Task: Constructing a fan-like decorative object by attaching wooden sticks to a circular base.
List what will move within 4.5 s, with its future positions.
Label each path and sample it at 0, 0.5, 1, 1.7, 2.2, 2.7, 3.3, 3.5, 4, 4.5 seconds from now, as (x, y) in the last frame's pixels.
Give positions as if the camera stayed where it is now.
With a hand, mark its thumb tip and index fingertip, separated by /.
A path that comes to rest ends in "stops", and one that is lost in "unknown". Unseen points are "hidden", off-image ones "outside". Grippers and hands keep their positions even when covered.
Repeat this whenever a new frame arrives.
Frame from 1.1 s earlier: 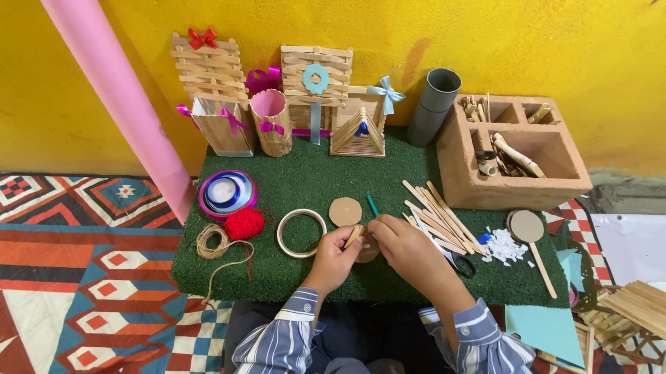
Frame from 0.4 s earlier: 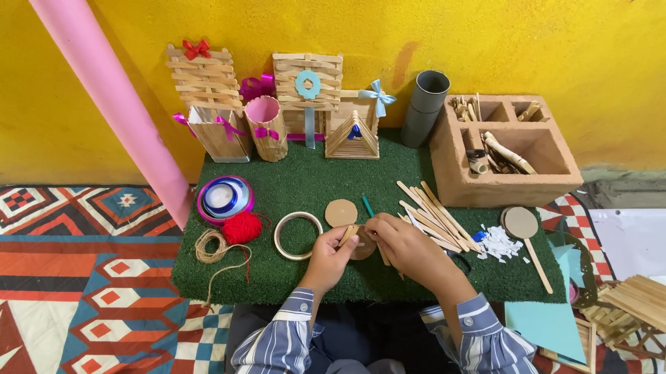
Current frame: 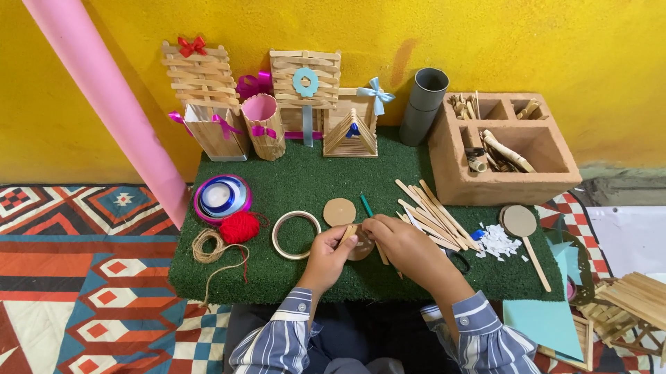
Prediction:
left hand: (362, 234)/(370, 228) (361, 235)/(367, 225) (363, 234)/(370, 229) (356, 230)/(363, 219) (358, 235)/(362, 214) (359, 236)/(362, 214) (357, 235)/(360, 215) (360, 236)/(362, 215) (358, 232)/(360, 213) (356, 233)/(358, 212)
right hand: (371, 238)/(365, 229) (372, 234)/(376, 233) (370, 234)/(365, 227) (369, 225)/(367, 223) (364, 222)/(365, 218) (364, 221)/(364, 215) (361, 220)/(362, 215) (362, 220)/(363, 216) (361, 217)/(361, 215) (369, 214)/(366, 213)

